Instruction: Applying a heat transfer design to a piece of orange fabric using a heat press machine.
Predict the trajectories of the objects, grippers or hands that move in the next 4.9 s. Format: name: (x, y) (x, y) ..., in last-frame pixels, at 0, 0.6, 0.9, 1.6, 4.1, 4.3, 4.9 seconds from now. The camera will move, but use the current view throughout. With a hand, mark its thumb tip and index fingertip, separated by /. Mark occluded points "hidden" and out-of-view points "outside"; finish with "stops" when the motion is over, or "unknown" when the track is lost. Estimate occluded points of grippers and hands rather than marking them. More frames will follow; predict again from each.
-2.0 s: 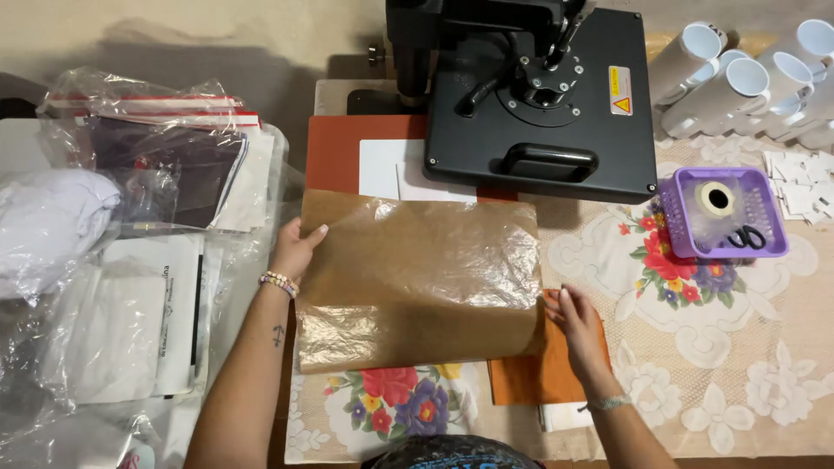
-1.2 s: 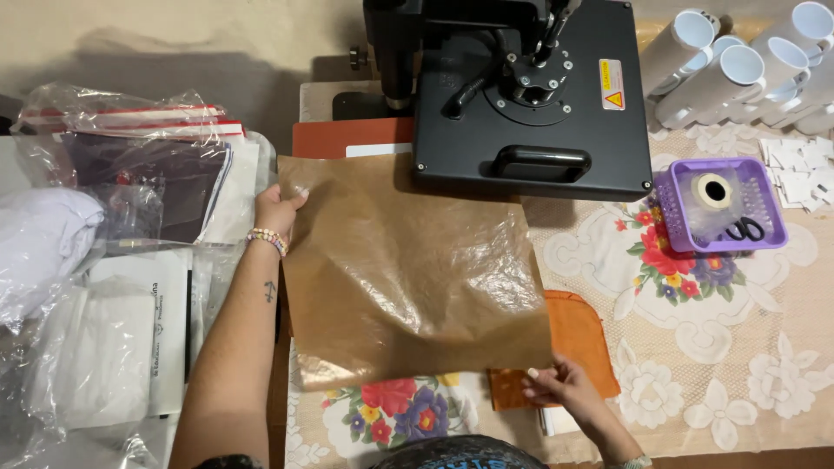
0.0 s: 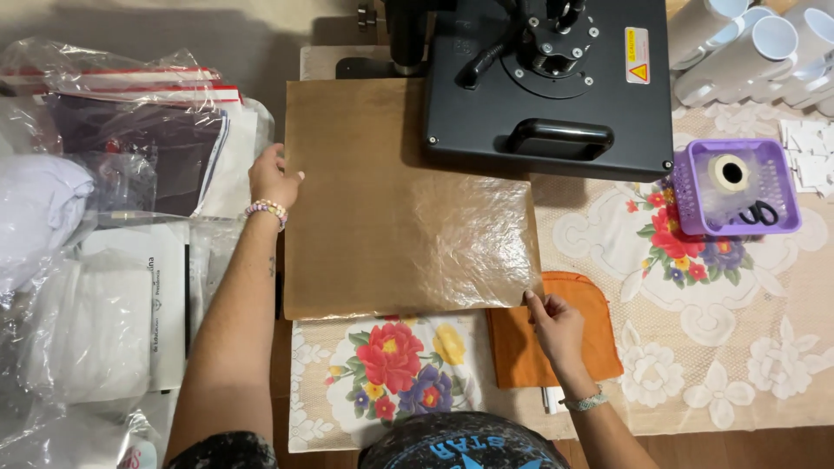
black heat press platen with lever: (550, 68) (550, 68) (547, 69) (533, 117) (413, 189) (416, 190) (417, 195)
left hand: (302, 176)/(283, 148) (389, 284)/(378, 254) (510, 353)/(518, 315) (510, 353)/(527, 329) (295, 171)/(282, 121) (298, 174)/(285, 126) (302, 178)/(287, 130)
right hand: (530, 295)/(532, 315) (555, 157)/(583, 125) (551, 134)/(574, 117) (539, 176)/(533, 169) (350, 138)/(438, 91) (343, 186)/(440, 137) (371, 324)/(428, 318)

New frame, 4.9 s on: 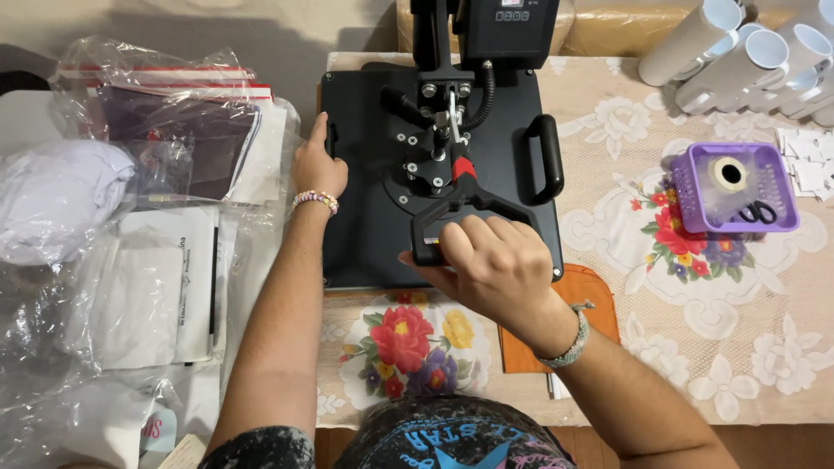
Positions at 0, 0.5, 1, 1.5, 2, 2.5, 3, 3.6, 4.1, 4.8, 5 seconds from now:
black heat press platen with lever: (440, 175) (439, 178) (452, 195) (491, 198) (530, 193) (532, 196) (537, 204) (531, 201) (525, 204) stops
orange cloth: (573, 313) (573, 313) (573, 313) (573, 313) (573, 313) (576, 328) (570, 334) (561, 331) (553, 339) (554, 355) (554, 355)
stack of white sheets: (559, 387) (559, 387) (559, 387) (559, 387) (559, 387) (559, 387) (559, 387) (559, 387) (559, 387) (572, 329) (572, 329)
left hand: (334, 160)/(323, 116) (354, 134)/(342, 121) (531, 284)/(500, 210) (537, 274)/(496, 217) (519, 235)/(478, 257) (517, 231)/(488, 257) (523, 230)/(487, 261) (525, 233)/(484, 259) (522, 236)/(480, 262) stops
right hand: (410, 258)/(460, 254) (413, 252)/(459, 258) (447, 247)/(468, 253) (540, 302)/(569, 265) (574, 371)/(577, 344) (583, 374)/(576, 363) (596, 354)/(611, 326) (600, 334)/(613, 345) (556, 349)/(550, 338) (575, 348)/(593, 319) (574, 347)/(592, 316)

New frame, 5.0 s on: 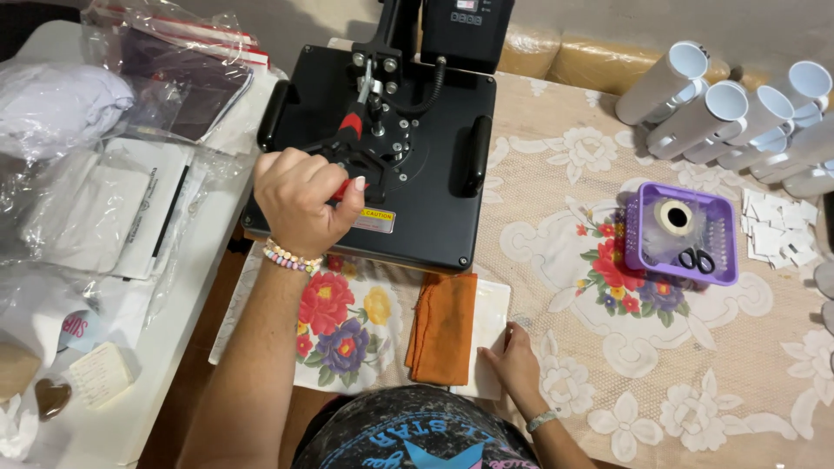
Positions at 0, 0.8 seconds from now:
black heat press platen with lever: (375, 154) (350, 157)
stack of white sheets: (487, 332) (459, 331)
left hand: (359, 176)/(331, 198) (339, 187)/(344, 172)
right hand: (483, 348)/(510, 325) (337, 233)/(326, 182)

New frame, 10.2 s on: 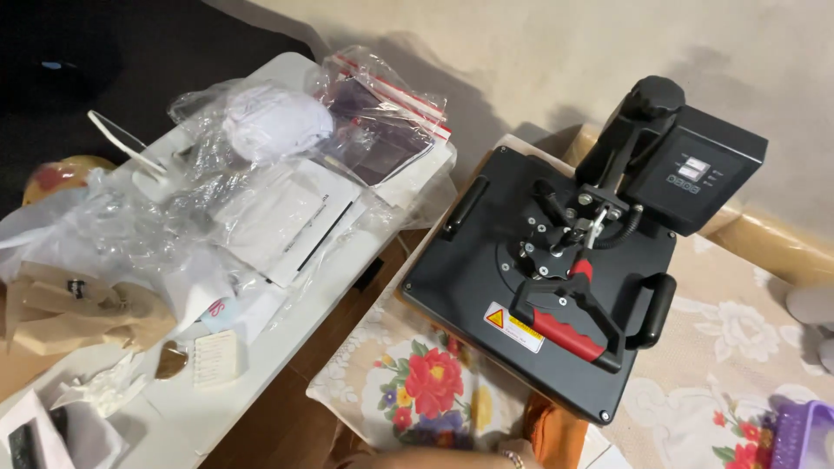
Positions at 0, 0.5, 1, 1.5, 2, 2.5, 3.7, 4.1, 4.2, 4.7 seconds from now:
black heat press platen with lever: (543, 274) (543, 274) (543, 274) (543, 274) (558, 253) (543, 259) (533, 253) stops
orange cloth: (556, 434) (557, 446) (557, 456) (543, 453) stops
stack of white sheets: (603, 452) (603, 452) (603, 452) (603, 452) (606, 461) outside stops

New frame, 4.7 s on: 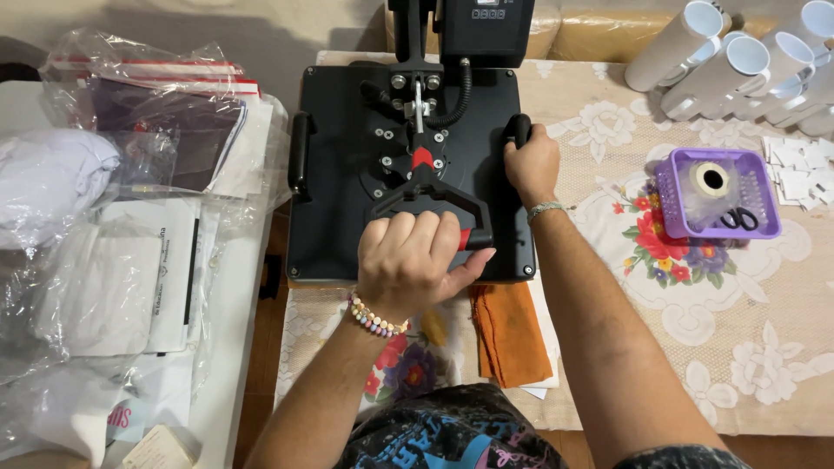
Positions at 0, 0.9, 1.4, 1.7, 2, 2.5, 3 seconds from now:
left hand: (489, 255)/(444, 223) (489, 253)/(445, 222) (488, 250)/(446, 219) (491, 252)/(449, 219) (487, 251)/(447, 217) (485, 249)/(446, 218) (457, 244)/(458, 212)

